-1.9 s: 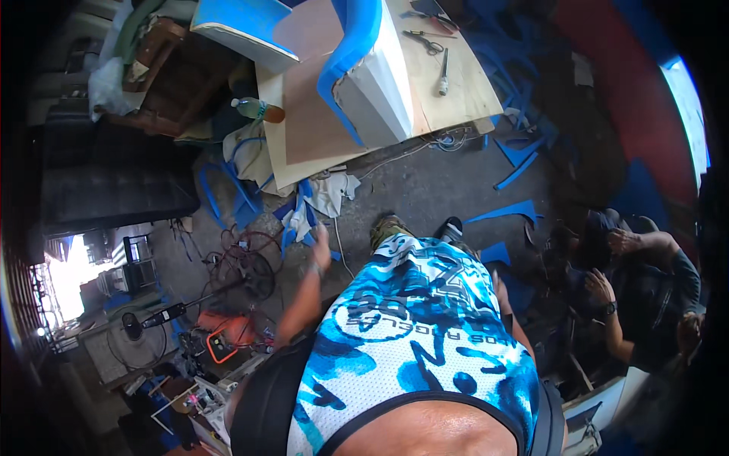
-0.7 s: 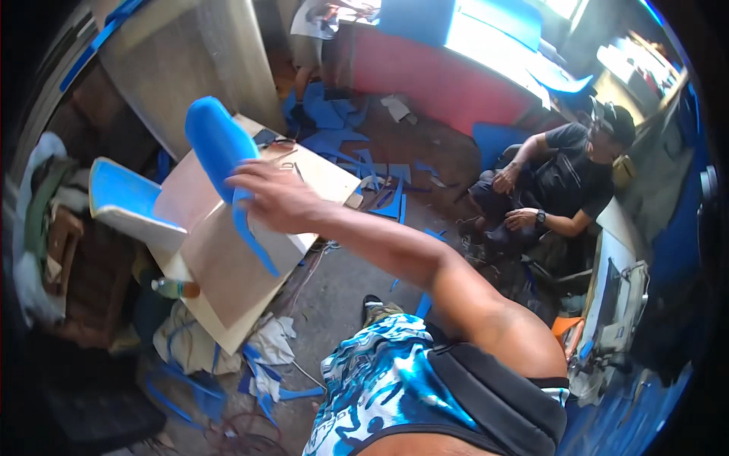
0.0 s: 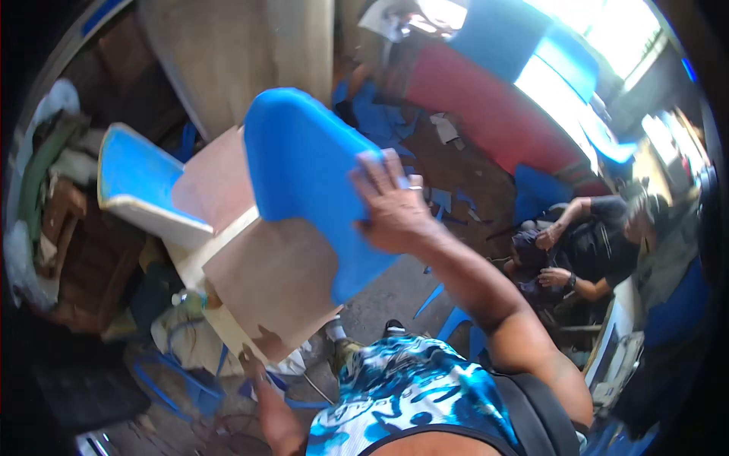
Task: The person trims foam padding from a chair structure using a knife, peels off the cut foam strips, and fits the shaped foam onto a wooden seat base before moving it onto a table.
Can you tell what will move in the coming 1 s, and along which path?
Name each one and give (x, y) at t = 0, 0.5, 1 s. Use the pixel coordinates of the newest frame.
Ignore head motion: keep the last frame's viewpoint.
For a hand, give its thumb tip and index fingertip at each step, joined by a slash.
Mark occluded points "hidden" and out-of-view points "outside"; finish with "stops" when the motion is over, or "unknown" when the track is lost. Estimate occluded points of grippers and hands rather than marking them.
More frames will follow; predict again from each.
wooden chair shell with blue foam-padded backrest: (296, 222) (341, 227) (333, 221)
left hand: (249, 342)/(247, 343) (259, 321)/(253, 327) (261, 314)/(260, 311)
right hand: (369, 223)/(364, 174) (427, 172)/(429, 120) (428, 148)/(443, 140)

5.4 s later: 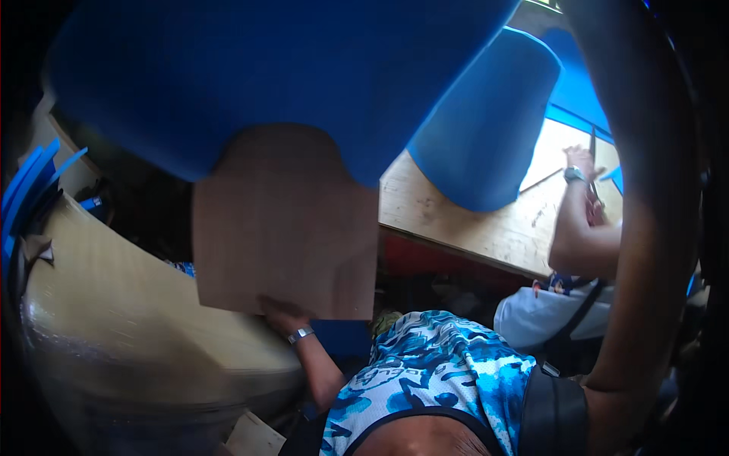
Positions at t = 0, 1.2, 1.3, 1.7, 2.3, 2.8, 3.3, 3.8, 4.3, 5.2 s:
wooden chair shell with blue foam-padded backrest: (285, 131) (354, 84) (357, 78) (386, 65) hidden hidden hidden hidden hidden hidden
left hand: (259, 301)/(265, 292) (305, 161)/(317, 167) (314, 148)/(322, 156) (360, 176)/(361, 188) (460, 353)/(463, 352) (479, 416)/(482, 410) unknown

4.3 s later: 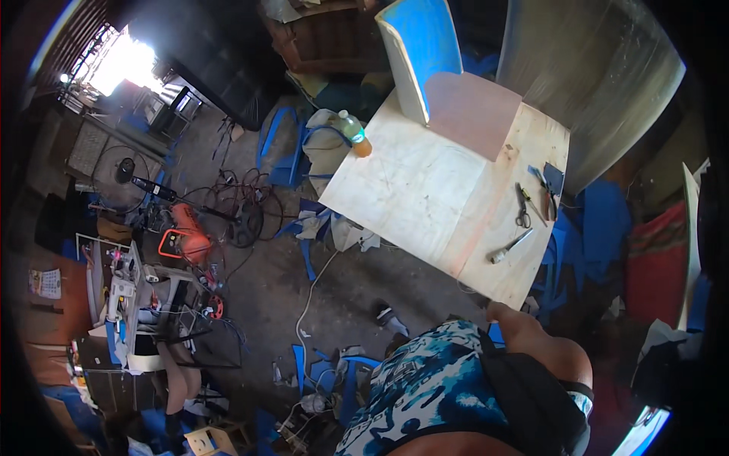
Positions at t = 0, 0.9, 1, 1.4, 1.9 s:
plastic bottle of amber liquid with green label: (354, 133) (354, 133) (354, 133) (358, 132) (373, 132)
left hand: (316, 354)/(309, 351) (333, 223)/(324, 220) (335, 180)/(326, 175) (356, 138)/(345, 127) (379, 150)/(378, 131)
right hand: (470, 307)/(472, 305) (481, 345)/(481, 348) (475, 342)/(470, 346) (426, 320)/(426, 324) (421, 317)/(422, 322)

